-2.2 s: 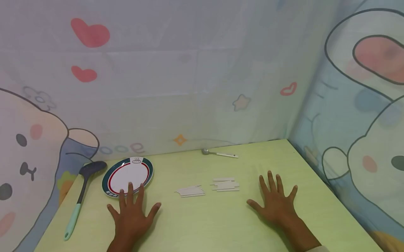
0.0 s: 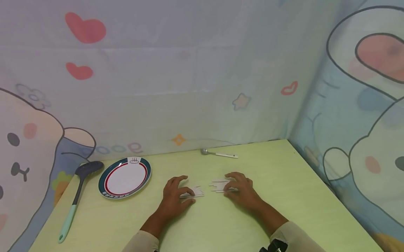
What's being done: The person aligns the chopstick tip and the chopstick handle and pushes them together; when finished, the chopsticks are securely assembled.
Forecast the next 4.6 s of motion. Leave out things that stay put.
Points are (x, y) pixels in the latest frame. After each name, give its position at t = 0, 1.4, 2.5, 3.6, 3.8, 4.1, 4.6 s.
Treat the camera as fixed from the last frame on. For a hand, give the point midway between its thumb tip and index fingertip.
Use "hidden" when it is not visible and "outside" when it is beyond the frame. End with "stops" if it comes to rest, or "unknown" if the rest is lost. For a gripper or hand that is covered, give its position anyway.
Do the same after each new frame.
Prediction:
white chopstick handle: (227, 191) (224, 190) (219, 197) stops
left hand: (193, 193) (193, 189) (199, 194) (201, 195) stops
right hand: (221, 189) (222, 185) (212, 193) stops

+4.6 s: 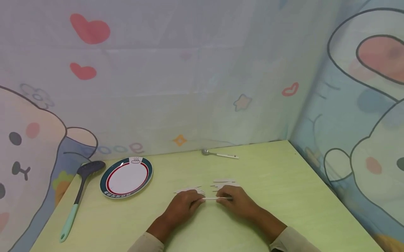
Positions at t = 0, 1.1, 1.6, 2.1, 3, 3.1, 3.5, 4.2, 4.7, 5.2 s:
white chopstick tip: (199, 200) (200, 208) stops
left hand: (203, 195) (199, 202) (197, 191) (197, 191) (196, 187) (196, 187) (199, 187) (202, 190) (203, 191) (204, 193)
right hand: (214, 195) (221, 200) (217, 188) (213, 188) (213, 187) (213, 187) (211, 187) (211, 190) stops

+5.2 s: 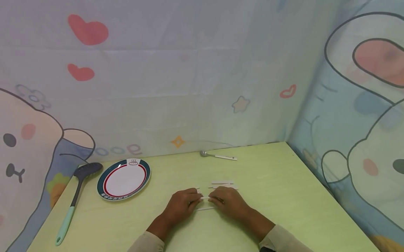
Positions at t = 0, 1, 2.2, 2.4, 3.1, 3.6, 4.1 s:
white chopstick tip: (198, 199) (197, 199) (198, 206) stops
white chopstick handle: (217, 197) (217, 196) (219, 204) stops
left hand: (202, 194) (197, 194) (195, 200) (196, 202) (195, 197) (194, 191) (194, 193)
right hand: (207, 194) (215, 192) (218, 197) (217, 200) (218, 195) (218, 186) (218, 188)

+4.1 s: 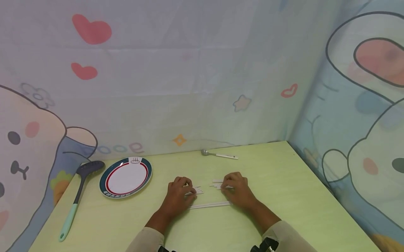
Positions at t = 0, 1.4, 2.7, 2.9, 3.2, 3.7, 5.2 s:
white chopstick tip: (192, 193) (195, 193) (198, 195) (198, 195) (198, 195) (198, 195) (199, 202)
white chopstick handle: (226, 188) (222, 191) (218, 193) (218, 193) (218, 193) (218, 193) (220, 199)
right hand: (219, 186) (214, 186) (211, 190) (211, 190) (211, 191) (211, 191) (220, 194)

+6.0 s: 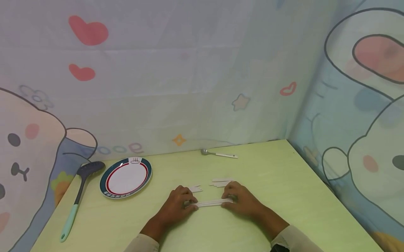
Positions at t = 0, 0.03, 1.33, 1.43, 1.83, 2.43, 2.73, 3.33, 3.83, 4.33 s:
left hand: (197, 200) (197, 200) (194, 189) (194, 189) (194, 189) (194, 190) (193, 191) (194, 187) (197, 186) (200, 189)
right hand: (219, 198) (219, 198) (221, 184) (221, 184) (221, 184) (222, 184) (222, 185) (219, 182) (215, 185) (212, 187)

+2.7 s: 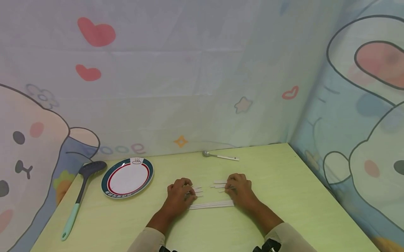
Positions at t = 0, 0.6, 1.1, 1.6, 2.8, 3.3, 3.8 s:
white chopstick handle: (225, 187) (226, 188) (224, 190) (222, 193) stops
left hand: (194, 192) (196, 188) (198, 187) (201, 190) (203, 192) stops
right hand: (223, 186) (220, 184) (216, 187) (214, 189) stops

